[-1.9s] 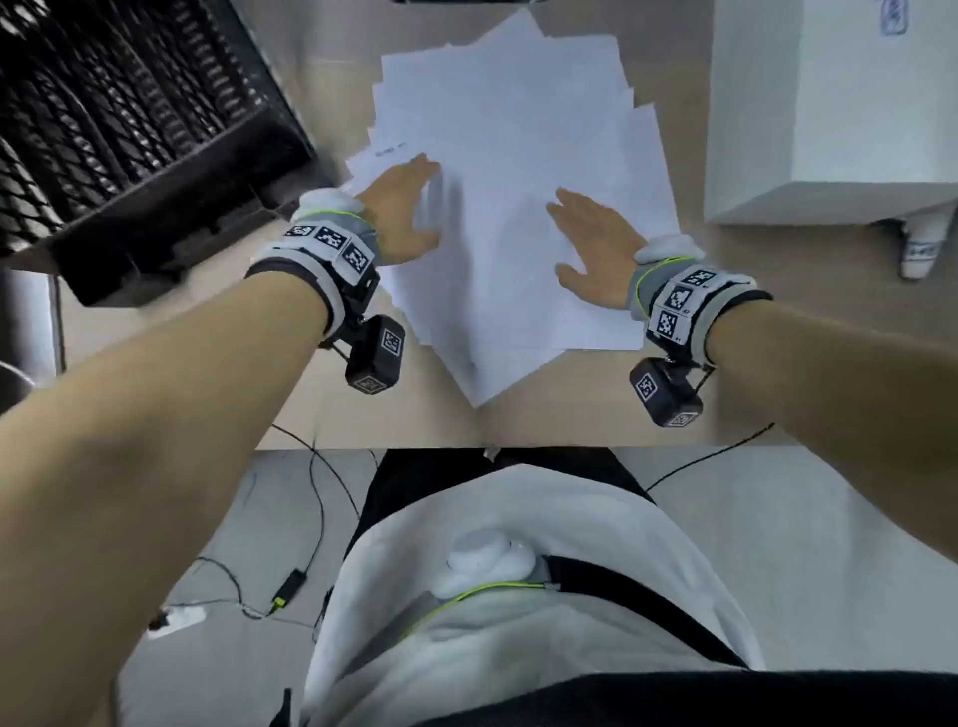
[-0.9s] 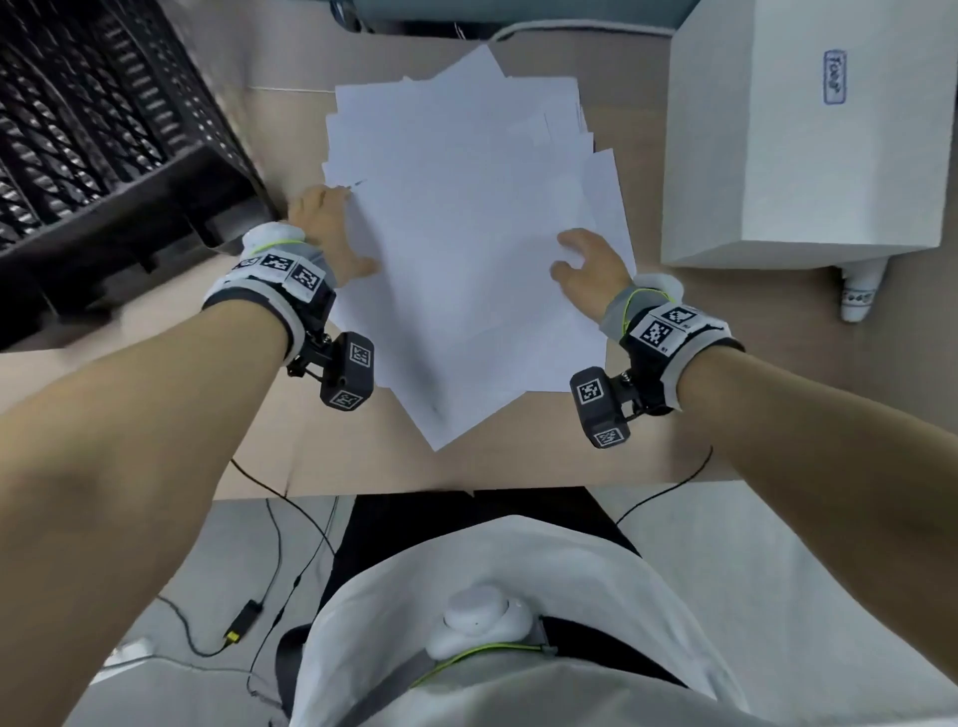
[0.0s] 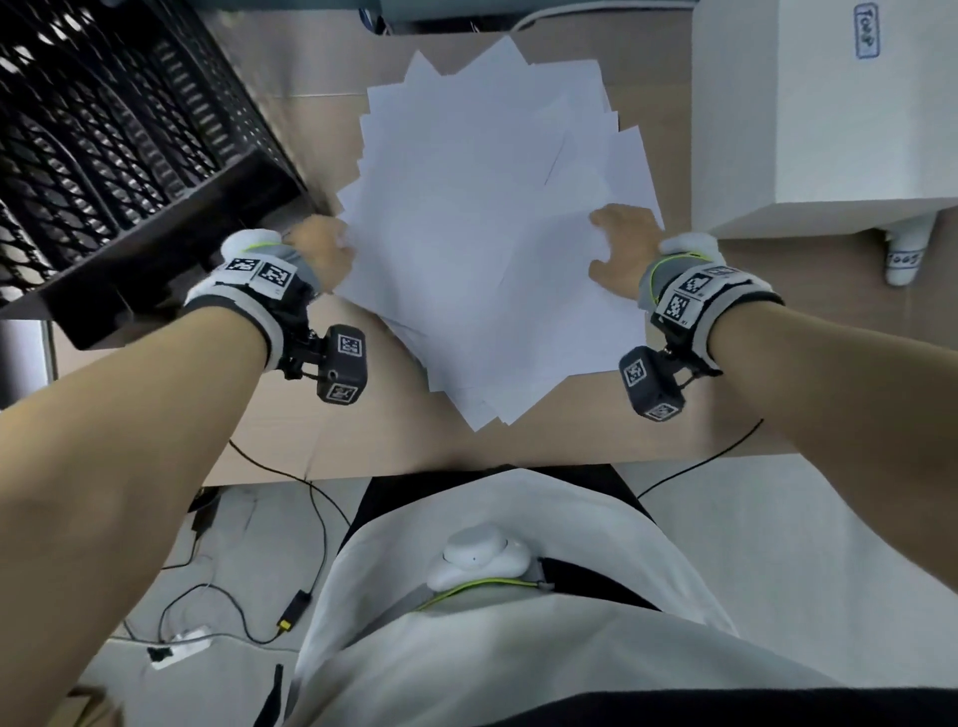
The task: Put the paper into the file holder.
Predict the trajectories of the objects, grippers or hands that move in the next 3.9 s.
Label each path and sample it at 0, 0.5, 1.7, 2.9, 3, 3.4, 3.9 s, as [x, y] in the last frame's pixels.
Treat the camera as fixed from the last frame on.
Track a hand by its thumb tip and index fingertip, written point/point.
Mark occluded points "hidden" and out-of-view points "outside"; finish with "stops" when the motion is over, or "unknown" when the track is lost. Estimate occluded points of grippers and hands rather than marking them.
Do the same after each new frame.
blank white paper sheets: [457, 225] [463, 244] [416, 142] [472, 251] [459, 244] [410, 239] [393, 183]
printed text sheet: hidden hidden [441, 164] [500, 253] [510, 245] [550, 232] [577, 183]
left hand: [342, 247]/[339, 252] [389, 256]/[376, 265] [440, 196]/[447, 215] [429, 291]/[384, 298] [428, 289]/[384, 300] [375, 245]/[360, 265] [332, 204]/[336, 213]
right hand: [593, 258]/[597, 210] [572, 266]/[593, 221] [475, 252]/[444, 245] [546, 276]/[574, 257] [554, 269]/[585, 251] [593, 259]/[596, 265] [596, 239]/[597, 234]

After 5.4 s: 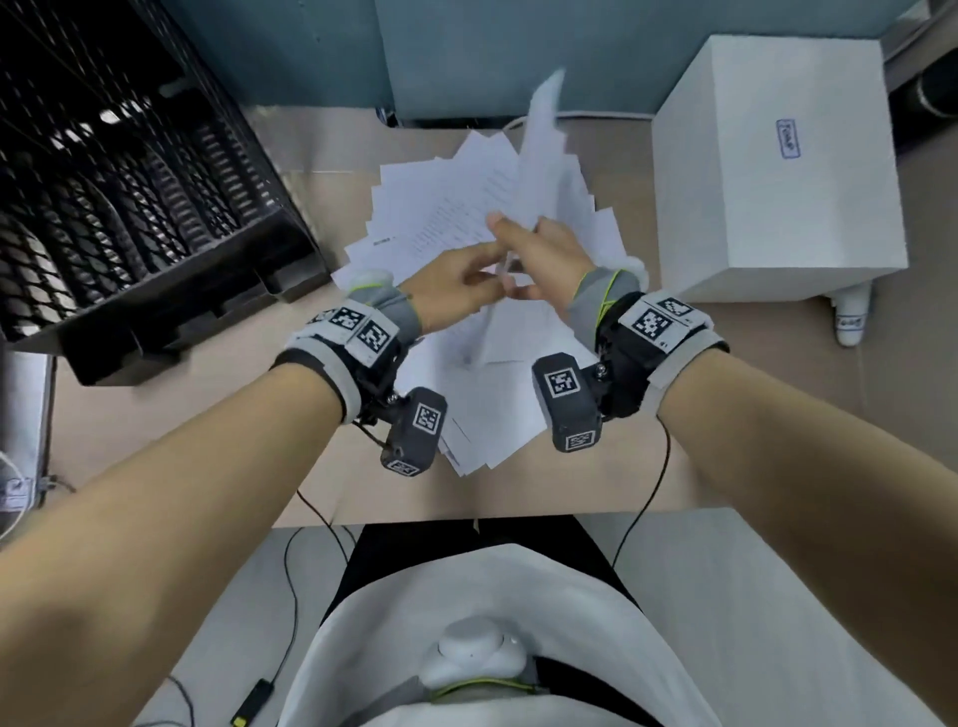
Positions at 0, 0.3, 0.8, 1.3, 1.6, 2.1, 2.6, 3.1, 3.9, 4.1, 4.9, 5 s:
blank white paper sheets: [527, 202] [516, 216] [466, 305] [460, 311] [459, 298] [463, 311] [468, 298] [496, 217] [447, 182] [362, 212] outside outside
left hand: [507, 280]/[522, 257] [449, 245]/[429, 236] [419, 305]/[400, 306] [403, 316]/[388, 310] [391, 303]/[382, 293] [399, 293]/[411, 291] [405, 299]/[413, 296] [423, 221]/[425, 228] [369, 222]/[376, 218] [267, 244]/[281, 246] [61, 228]/[44, 198] [55, 245]/[47, 207]
right hand: [492, 216]/[497, 230] [546, 254]/[541, 246] [613, 325]/[614, 313] [613, 310]/[623, 322] [637, 265]/[607, 256] [522, 211]/[539, 233] [520, 187]/[534, 204] [568, 112]/[584, 51] [531, 189]/[540, 212] [436, 206]/[463, 226] outside outside

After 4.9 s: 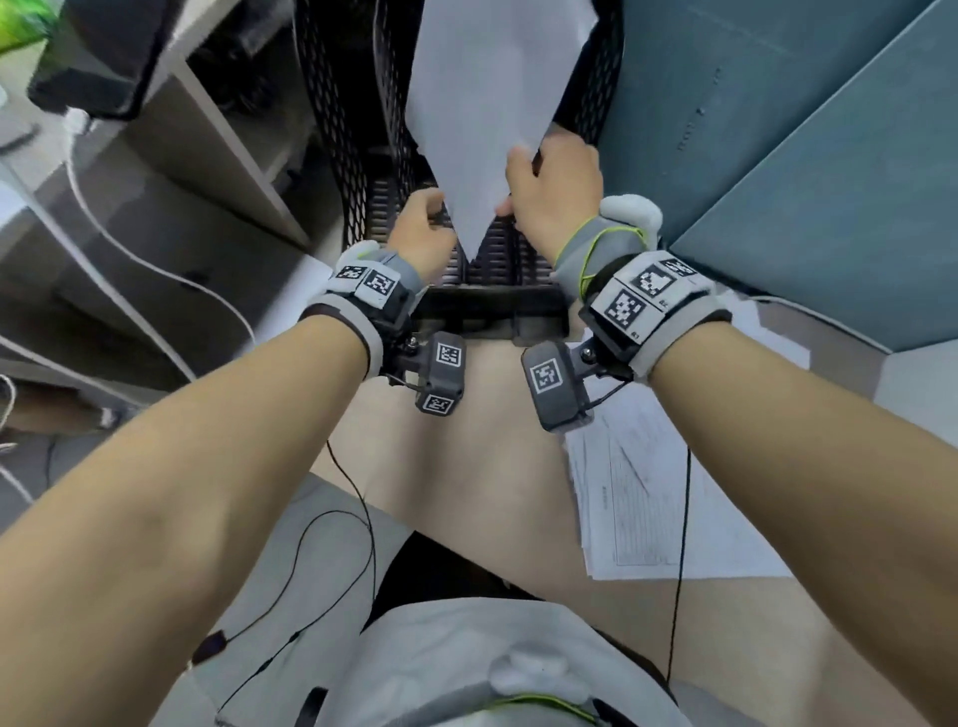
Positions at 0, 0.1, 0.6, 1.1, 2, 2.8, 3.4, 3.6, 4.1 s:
blank white paper sheets: [491, 97] [466, 113] [412, 204] stops
printed text sheet: [769, 365] [769, 365] [769, 365] [769, 365] [691, 495] [690, 519] [655, 399] [602, 308] [575, 150]
left hand: [450, 229]/[445, 201] [436, 237]/[441, 208] [517, 277]/[519, 285] [610, 376]/[619, 362] [647, 418]/[654, 420] [613, 442]/[606, 432] [607, 360]/[623, 362] [611, 294]/[621, 261] [498, 212]/[507, 170]
right hand: [520, 149]/[507, 172] [479, 171]/[465, 166] [577, 280]/[550, 262] [727, 449]/[714, 422] [700, 455]/[695, 413] [741, 489]/[744, 498] [699, 402]/[702, 376] [637, 362]/[645, 351] [675, 176]/[680, 202]

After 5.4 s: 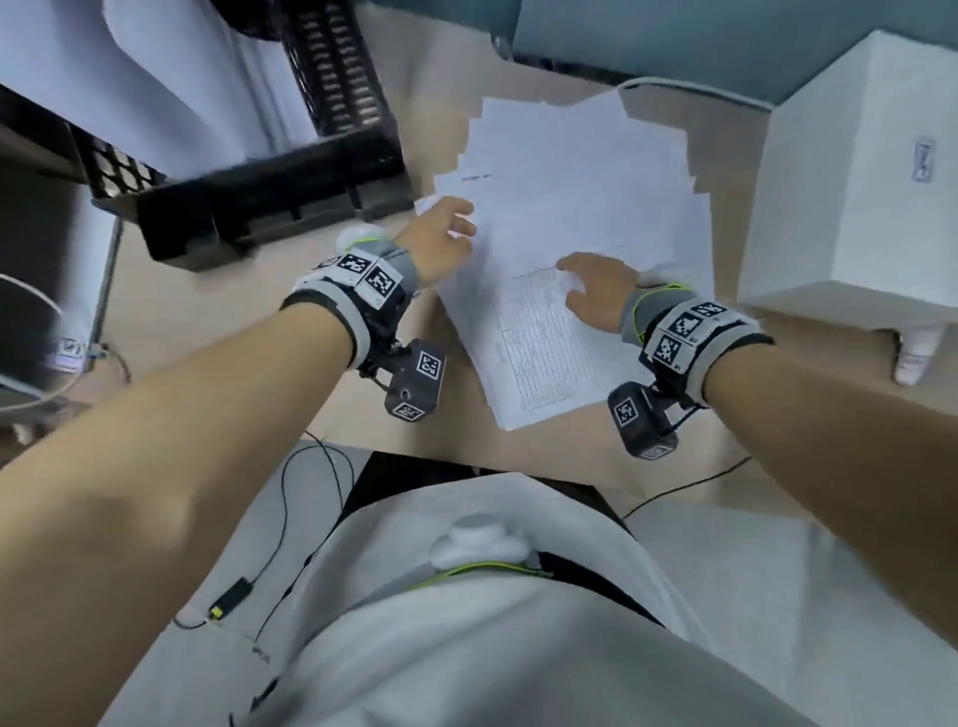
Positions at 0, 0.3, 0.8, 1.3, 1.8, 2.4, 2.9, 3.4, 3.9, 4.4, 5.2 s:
sheet with printed table: [561, 337] [584, 331] [601, 338] [569, 257] [481, 175] outside outside outside stops
blank white sheet: hidden hidden hidden [552, 352] [552, 352] [552, 352] [552, 352] [552, 352] [552, 352] [578, 291] [590, 266]
left hand: [460, 242]/[469, 211] [480, 301]/[477, 264] [503, 300]/[494, 273] [496, 198]/[489, 189] [392, 118]/[395, 141] outside [303, 40]/[315, 34] [430, 96]/[442, 110] [466, 272]/[471, 254] [508, 275]/[495, 270] [508, 233]/[480, 228]
right hand: [574, 288]/[560, 259] [604, 341]/[586, 307] [613, 315]/[596, 280] [640, 194]/[639, 211] [495, 170]/[532, 122] outside [308, 12]/[325, 11] [517, 118]/[496, 93] [612, 302]/[599, 271] [609, 294]/[600, 265] [624, 239]/[652, 255]

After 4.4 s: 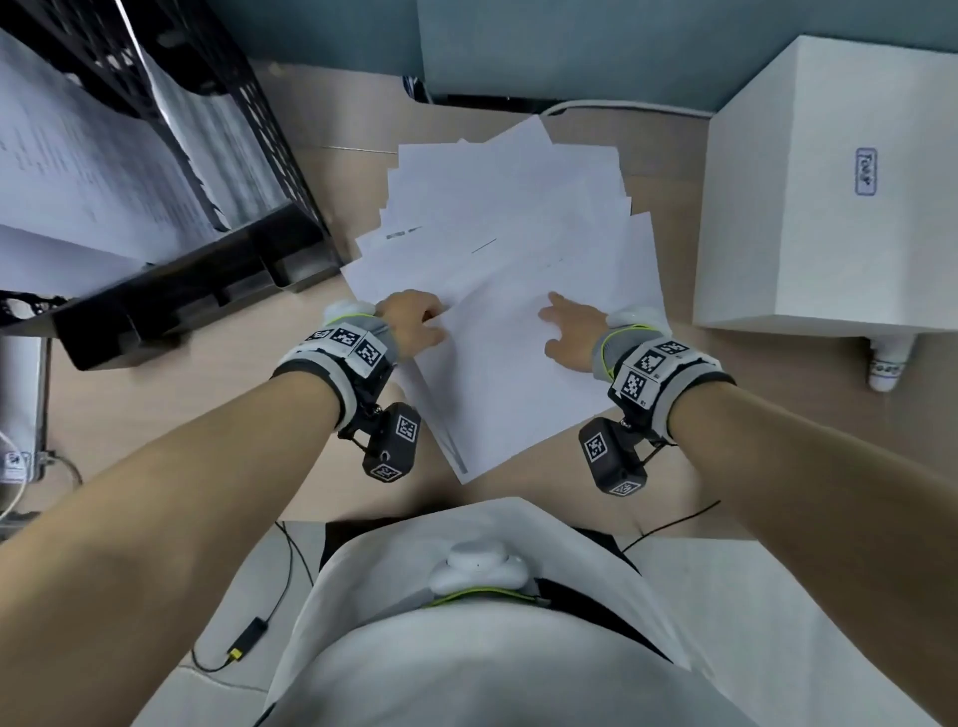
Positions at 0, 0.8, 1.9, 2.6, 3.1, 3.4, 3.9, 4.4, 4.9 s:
blank white sheet: [509, 352] [508, 337] [498, 286] [212, 331] [82, 291] outside outside outside outside
left hand: [444, 333]/[430, 329] [434, 294]/[399, 298] [408, 278]/[393, 252] [216, 343]/[227, 300] [68, 328]/[70, 322] outside/[42, 283] outside/[17, 294] [100, 257]/[108, 291] [346, 337]/[345, 316]
right hand: [552, 339]/[543, 305] [557, 285]/[583, 303] [557, 269]/[540, 249] [277, 284]/[239, 281] [165, 258]/[226, 271] outside/[86, 203] outside [166, 253]/[153, 259] [524, 361]/[513, 334]

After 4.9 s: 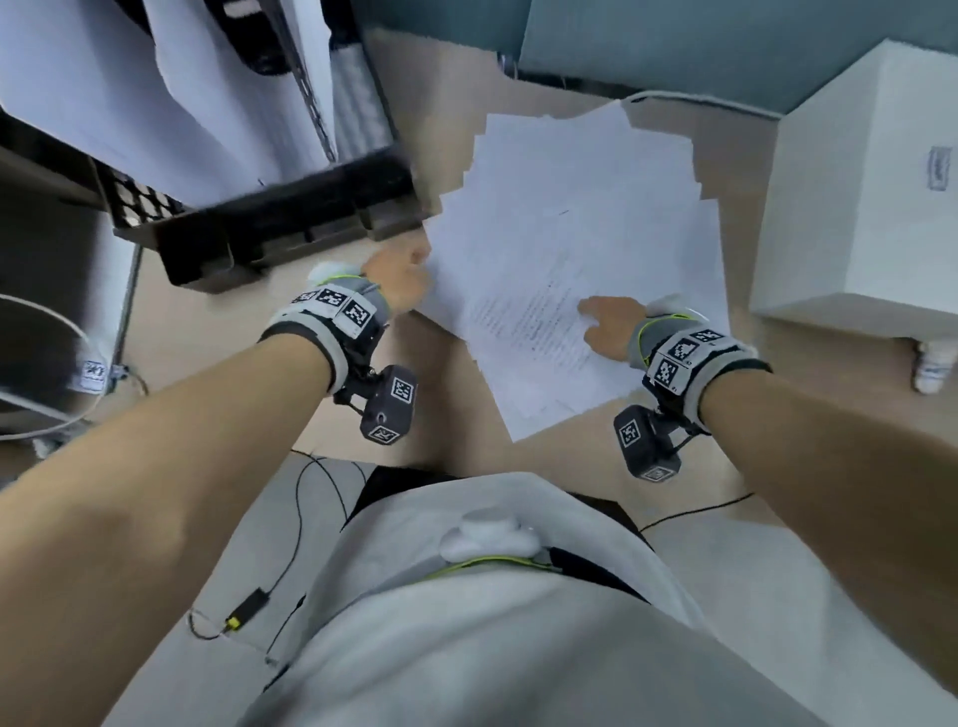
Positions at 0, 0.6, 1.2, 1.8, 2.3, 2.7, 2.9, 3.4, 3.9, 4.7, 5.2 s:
printed sheet with fill-in lines: [524, 307] [539, 311] [552, 332] [549, 280] [535, 247] [500, 254] [473, 291] [474, 279] [482, 220] outside outside
sheet with plain white back: hidden [659, 248] [659, 248] [659, 248] [668, 225] [666, 162] [637, 236] [634, 301] [628, 205] hidden hidden
left hand: [436, 278]/[431, 263] [416, 302]/[417, 311] [474, 269]/[471, 269] [492, 280]/[474, 291] [482, 249]/[478, 254] [434, 248]/[435, 252] [414, 278]/[418, 274] [409, 272]/[409, 265] [474, 246]/[481, 234] [252, 149]/[227, 113] [239, 144]/[220, 123]
right hand: [592, 325]/[580, 303] [616, 326]/[605, 320] [614, 308]/[618, 317] [656, 272]/[670, 261] [719, 224]/[733, 253] [733, 176]/[711, 152] [643, 317]/[623, 311] [652, 352]/[618, 342] [455, 187]/[454, 220] [319, 50]/[381, 158] [251, 127]/[218, 78]

